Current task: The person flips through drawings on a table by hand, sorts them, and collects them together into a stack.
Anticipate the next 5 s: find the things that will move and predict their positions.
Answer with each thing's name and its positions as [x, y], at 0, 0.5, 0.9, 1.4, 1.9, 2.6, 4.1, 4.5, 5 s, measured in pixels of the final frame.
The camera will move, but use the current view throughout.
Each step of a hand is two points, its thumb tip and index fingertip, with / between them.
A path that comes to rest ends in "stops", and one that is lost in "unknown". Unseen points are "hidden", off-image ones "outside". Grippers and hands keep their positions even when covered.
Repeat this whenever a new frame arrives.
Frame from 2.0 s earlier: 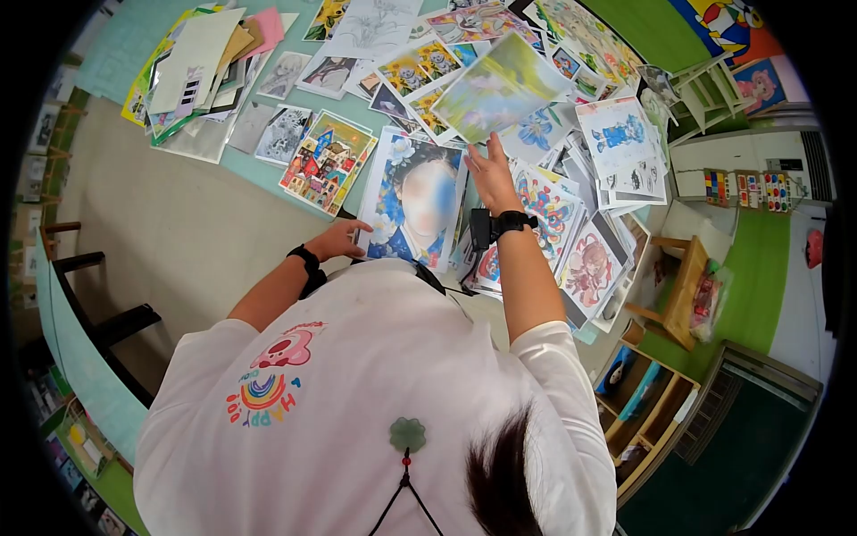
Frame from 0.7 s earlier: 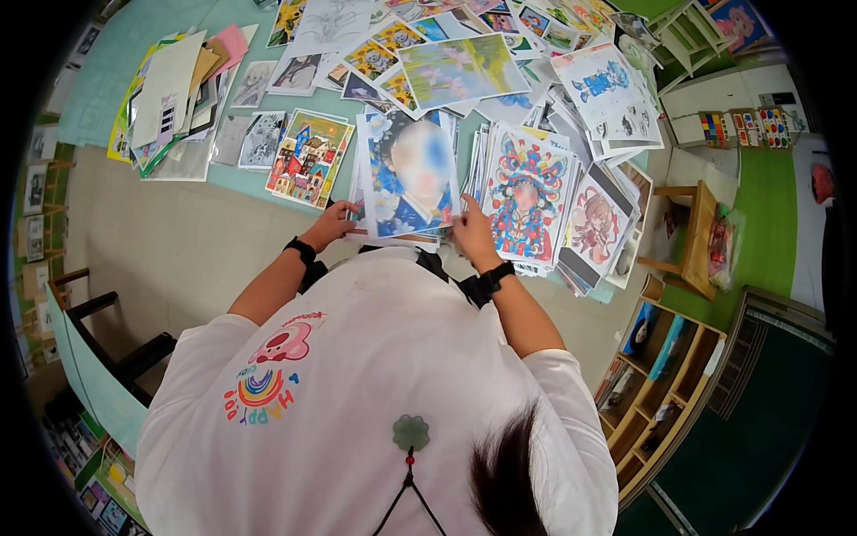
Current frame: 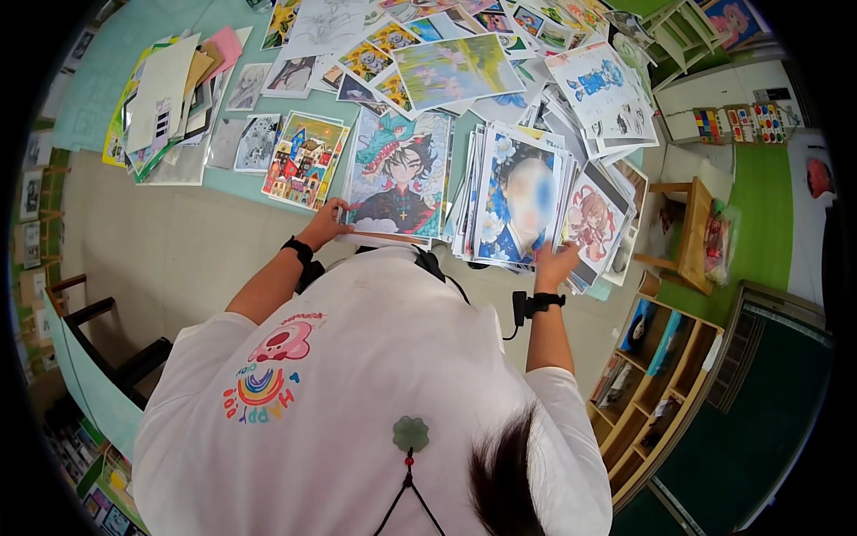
black-haired anime character drawing: [399, 172] [396, 172] [396, 172] [510, 194] [515, 197] [521, 193] stops
gray duck drawing: hidden hidden hidden [396, 174] [396, 174] [394, 176] [467, 98] [462, 92] [462, 92]
left hand: [352, 231]/[347, 212] [352, 230]/[347, 203] [354, 231]/[354, 222] [350, 232]/[355, 219] [352, 229]/[348, 194] [351, 233]/[350, 204] [357, 221]/[354, 225] [360, 221]/[353, 224] [356, 230]/[349, 234]
right hand: [558, 241]/[563, 243] [437, 231]/[444, 218] [431, 226]/[438, 222] [568, 245]/[568, 243] [532, 234]/[540, 231] [425, 226]/[432, 224] [488, 155]/[495, 145] [434, 233]/[443, 228] [434, 226]/[445, 220]

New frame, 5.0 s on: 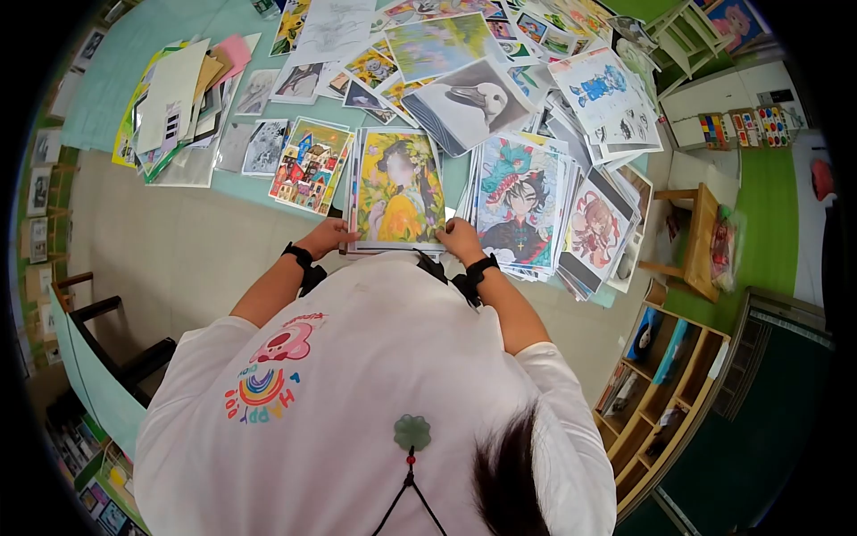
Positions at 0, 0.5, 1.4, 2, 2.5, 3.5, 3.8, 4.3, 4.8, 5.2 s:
yellow floral portrait: [399, 189] [482, 191] [525, 206] hidden hidden hidden hidden hidden hidden hidden
orange-haired anime girl drawing: hidden [386, 189] [402, 195] [495, 181] [527, 209] hidden hidden hidden hidden hidden
flower bouquet drawing: hidden hidden hidden [395, 189] [395, 189] [537, 206] [541, 208] [563, 214] hidden hidden
portrait of woman with orange roses: hidden hidden hidden hidden hidden [390, 193] [381, 193] [508, 187] [503, 187] [515, 185]
thick stack of drawings: [516, 205] [516, 205] [516, 205] [516, 205] [516, 205] [516, 205] [516, 205] [540, 209] [509, 189] [520, 184]
left hand: [360, 234]/[353, 238] [348, 222]/[344, 222] [360, 232]/[366, 231] [352, 225]/[343, 216] [362, 226]/[358, 220] [357, 230]/[360, 224] [334, 224]/[337, 218] [459, 210]/[459, 202] [469, 205]/[452, 171] [498, 186]/[484, 167]
right hand: [437, 231]/[449, 226] [538, 227]/[535, 230] [437, 238]/[445, 234] [537, 228]/[538, 228] [557, 235]/[572, 234] [556, 258]/[559, 269] [559, 252]/[582, 246] [556, 226]/[571, 224] [539, 212]/[559, 204] [553, 197]/[553, 212]

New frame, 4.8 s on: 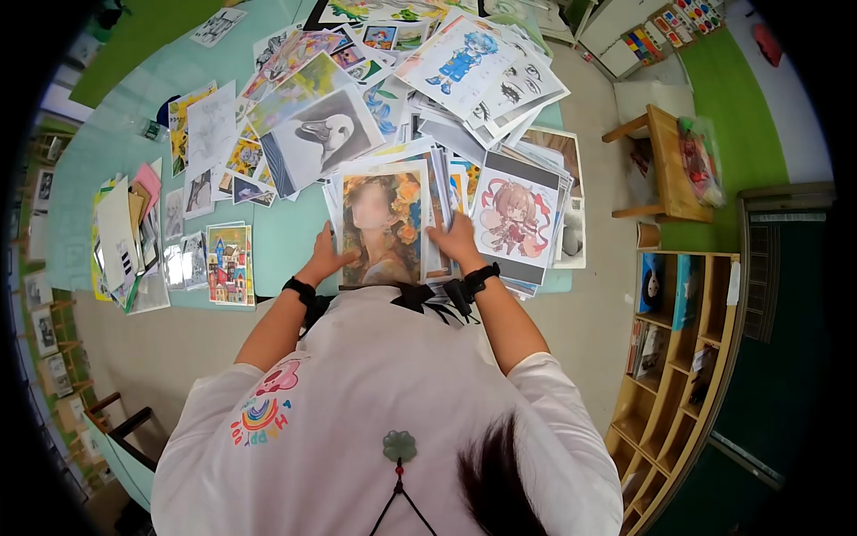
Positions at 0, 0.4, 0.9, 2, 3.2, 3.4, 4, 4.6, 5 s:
portrait of woman with orange roses: [383, 222] [394, 215] [379, 222] hidden [286, 272] [271, 282] [303, 281] [333, 280] [307, 264]
thick stack of drawings: [395, 220] [401, 211] [387, 218] [321, 242] [309, 244] [315, 242] [297, 273] [330, 235] [317, 242]
left hand: [356, 254]/[331, 228] [370, 227]/[360, 210] [360, 249]/[335, 214] [271, 242]/[271, 230] [274, 243]/[267, 231] [275, 246]/[267, 233] [292, 277]/[290, 260] [259, 294]/[261, 243] [250, 246]/[255, 229]
right hand: [430, 231]/[454, 212] [440, 209]/[451, 222] [410, 226]/[422, 222] [358, 256]/[366, 231] [391, 235]/[380, 187] [334, 262]/[308, 216] [339, 278]/[334, 262] [383, 255]/[393, 228] [403, 246]/[401, 228]

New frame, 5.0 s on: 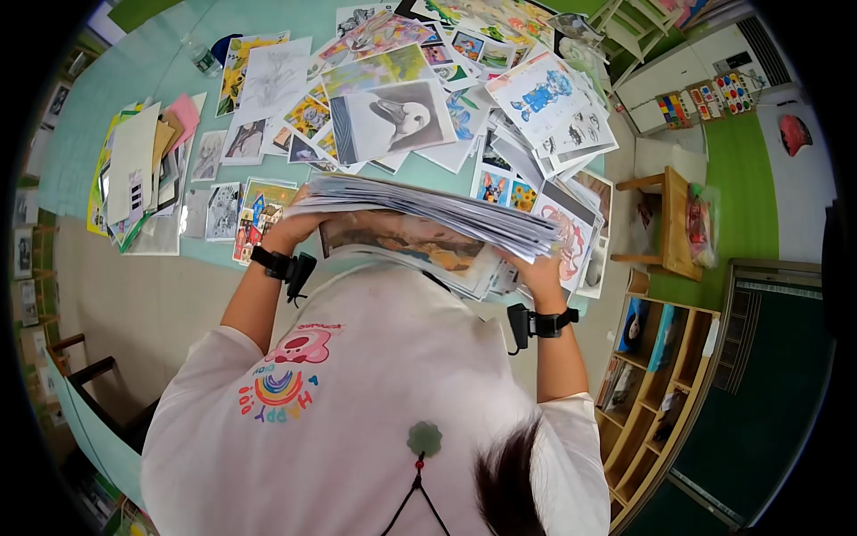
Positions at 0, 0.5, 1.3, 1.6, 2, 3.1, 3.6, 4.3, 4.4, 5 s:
portrait of woman with orange roses: [408, 244] hidden hidden [406, 226] [410, 189] [417, 234] [399, 247] [413, 227] [414, 234] [427, 184]
thick stack of drawings: [422, 225] [420, 236] [416, 234] [416, 217] [409, 181] [418, 206] [418, 235] [421, 209] [423, 216] [426, 146]
left hand: [343, 210]/[349, 194] [359, 215]/[368, 204] [351, 217]/[351, 201] [361, 202]/[359, 189] [348, 168]/[344, 157] [371, 203]/[374, 166] [370, 220]/[371, 203] [384, 213]/[381, 182] [383, 212]/[382, 188] [352, 155]/[347, 134]
right hand: [507, 248]/[510, 232] [484, 244]/[480, 231] [483, 243]/[485, 226] [481, 222]/[486, 211] [484, 232]/[496, 227] [460, 242]/[475, 211] [458, 257]/[462, 238] [465, 241]/[475, 215] [463, 243]/[473, 227] [481, 243]/[484, 216]

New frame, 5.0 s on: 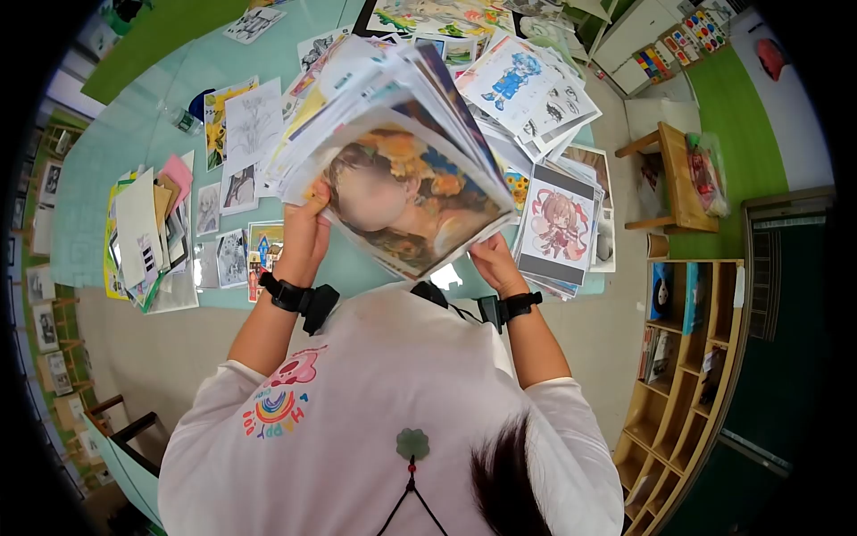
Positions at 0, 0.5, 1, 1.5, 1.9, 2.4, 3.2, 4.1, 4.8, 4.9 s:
portrait of woman with orange roses: [404, 197] [404, 221] [409, 209] [416, 240] [418, 267] [424, 249] [417, 243] stops
thick stack of drawings: [395, 161] [381, 147] [411, 196] [414, 215] [410, 250] [425, 239] [419, 235] stops
left hand: [325, 186]/[318, 168] [345, 203]/[354, 180] [334, 222]/[336, 211] [333, 226]/[327, 214] [351, 237]/[350, 228] [367, 227]/[363, 208] [376, 252]/[364, 222] [371, 248]/[363, 224] stops
right hand: [470, 242]/[471, 215] [432, 209]/[413, 205] [468, 209]/[472, 195] [477, 234]/[484, 213] [471, 249]/[470, 242] [477, 226]/[480, 219] [425, 214]/[432, 195] [421, 218]/[419, 199] [416, 206]/[413, 184] [413, 204]/[407, 182]

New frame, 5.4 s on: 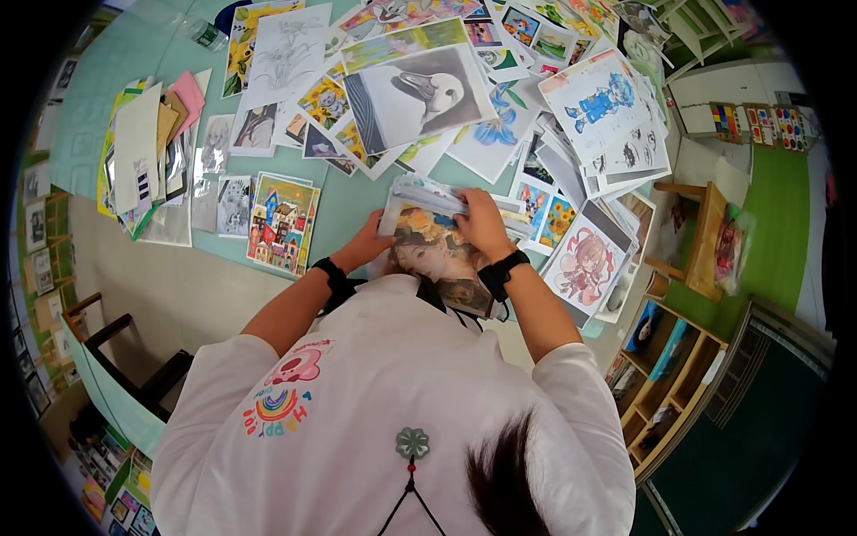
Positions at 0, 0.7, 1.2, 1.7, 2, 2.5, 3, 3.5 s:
left hand: [395, 239]/[388, 210] [395, 240]/[387, 208] [395, 241]/[387, 209] [406, 231]/[399, 208] [399, 228]/[395, 208] [384, 229]/[387, 211] [372, 246]/[367, 216] [370, 228]/[360, 200]
right hand: [456, 217]/[460, 196] [454, 226]/[464, 201] [445, 220]/[465, 195] [449, 222]/[443, 202] [440, 225]/[436, 190] [516, 262]/[522, 234] [501, 263]/[516, 232] [497, 267]/[509, 245]

